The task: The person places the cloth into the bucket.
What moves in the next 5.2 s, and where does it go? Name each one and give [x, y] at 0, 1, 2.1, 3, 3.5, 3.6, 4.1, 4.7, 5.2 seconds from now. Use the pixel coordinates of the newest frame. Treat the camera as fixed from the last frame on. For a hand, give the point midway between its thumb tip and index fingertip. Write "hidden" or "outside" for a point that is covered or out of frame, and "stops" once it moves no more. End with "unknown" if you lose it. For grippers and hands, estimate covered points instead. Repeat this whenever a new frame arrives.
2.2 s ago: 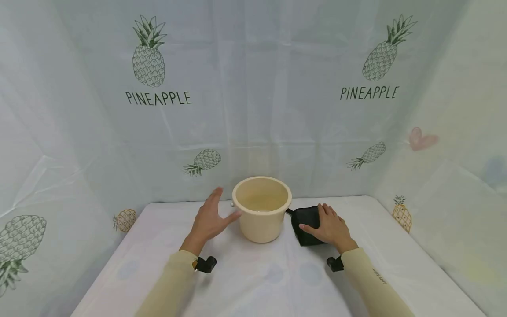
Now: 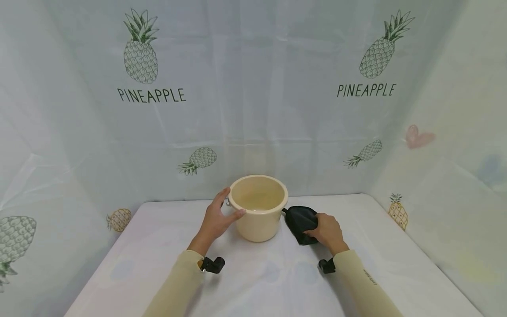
black cloth: [302, 224] [304, 221] [309, 198] [310, 181] [312, 173] [311, 173] [308, 171] [292, 171] [273, 170]
right hand: [314, 228] [317, 226] [322, 202] [324, 185] [325, 178] [325, 177] [322, 175] [304, 175] [284, 174]

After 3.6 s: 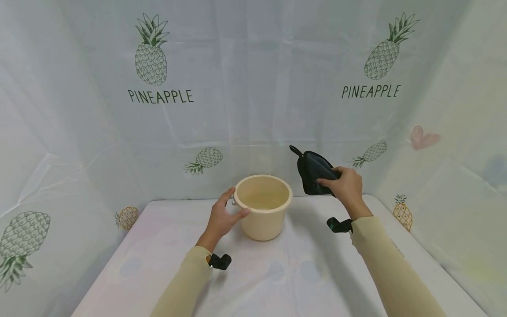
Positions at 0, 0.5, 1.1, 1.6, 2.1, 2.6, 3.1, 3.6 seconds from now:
black cloth: [316, 173] [313, 171] [297, 171] [278, 170] [266, 172] [260, 174] [259, 203] [259, 203]
right hand: [330, 177] [327, 175] [309, 174] [289, 174] [277, 176] [271, 178] stops

